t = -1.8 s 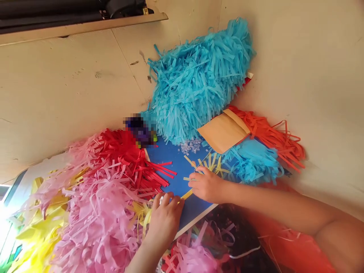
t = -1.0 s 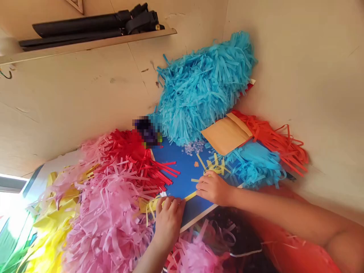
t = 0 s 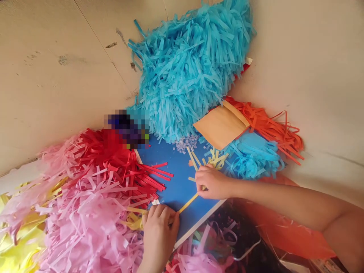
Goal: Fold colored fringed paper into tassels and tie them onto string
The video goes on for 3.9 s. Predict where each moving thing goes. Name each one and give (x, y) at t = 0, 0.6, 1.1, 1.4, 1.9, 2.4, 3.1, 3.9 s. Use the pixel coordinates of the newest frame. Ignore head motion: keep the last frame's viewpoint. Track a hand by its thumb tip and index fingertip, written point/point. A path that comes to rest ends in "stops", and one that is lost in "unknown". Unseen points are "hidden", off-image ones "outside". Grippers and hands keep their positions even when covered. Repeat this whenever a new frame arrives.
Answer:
yellow fringed paper tassel: (188, 203) (185, 207) (182, 233) (185, 261) outside outside outside outside
left hand: (174, 211)/(173, 217) (182, 212)/(187, 207) (174, 242)/(179, 239) outside outside outside (142, 240)/(158, 235) (191, 252)/(192, 243)
right hand: (198, 191)/(203, 193) (190, 203)/(196, 204) (186, 229)/(188, 230) outside outside outside (174, 157)/(173, 159) (197, 252)/(195, 236)

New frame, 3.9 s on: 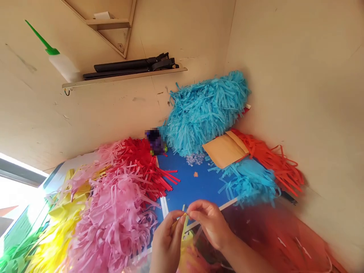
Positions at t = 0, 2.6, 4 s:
yellow fringed paper tassel: (185, 241) (177, 230) (188, 245)
left hand: (185, 216)/(186, 218) (176, 216)/(175, 218) (186, 229)/(186, 231)
right hand: (188, 213)/(189, 211) (196, 175)/(195, 177) (189, 226)/(191, 226)

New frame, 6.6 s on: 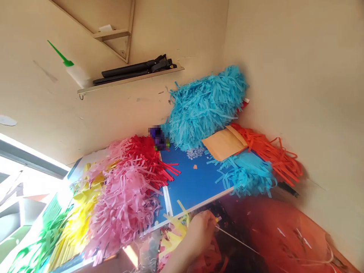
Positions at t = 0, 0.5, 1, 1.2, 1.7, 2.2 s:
yellow fringed paper tassel: (179, 231) (190, 231) (192, 238) (194, 237) (194, 240) (197, 241)
white string: hidden (246, 238) (232, 203) (231, 192) (204, 210) (206, 215)
left hand: (213, 219)/(216, 227) (238, 234)/(242, 241) (200, 205)/(197, 213) (200, 207)/(201, 213) (196, 211)/(196, 210) (201, 212)/(199, 212)

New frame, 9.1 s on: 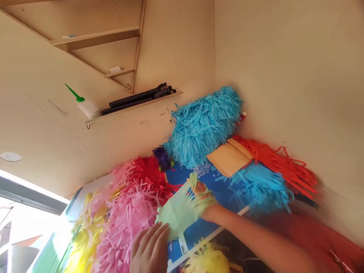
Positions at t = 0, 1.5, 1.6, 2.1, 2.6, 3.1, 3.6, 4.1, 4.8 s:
light green fringed paper: (180, 210) (192, 216) (190, 212) (196, 208) (198, 215) (198, 216) (198, 215) (200, 210) (197, 212)
left hand: (163, 237)/(168, 230) (187, 260)/(182, 229) (217, 250)/(199, 209) (192, 222)/(199, 221) (189, 217)/(192, 225) (188, 214)/(188, 218) (187, 212)/(188, 220) (189, 220)/(198, 219) (189, 218)/(194, 221)
right hand: (185, 199)/(181, 189) (200, 227)/(193, 223) (200, 225)/(192, 220) (206, 219)/(204, 220) (202, 209)/(207, 211) (202, 208)/(206, 209) (202, 208)/(207, 209) (210, 209)/(208, 210) (205, 211)/(204, 213)

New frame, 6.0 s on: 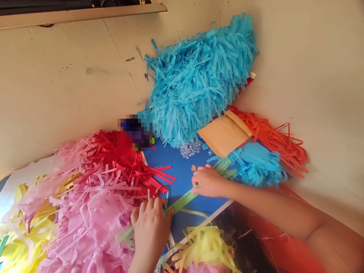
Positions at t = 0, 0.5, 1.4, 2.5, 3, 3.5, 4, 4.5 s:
left hand: (167, 208)/(166, 206) (167, 212)/(179, 207) (169, 208)/(174, 208) (166, 205)/(170, 204) (166, 209)/(176, 205) (174, 201)/(177, 202) (171, 211)/(178, 204) (170, 209)/(170, 210)
right hand: (193, 191)/(198, 189) (202, 192)/(199, 192) (182, 205)/(185, 199) (190, 188)/(193, 187) (189, 191)/(190, 192) (181, 193)/(186, 192) (187, 194)/(190, 196) (190, 192)/(193, 191)

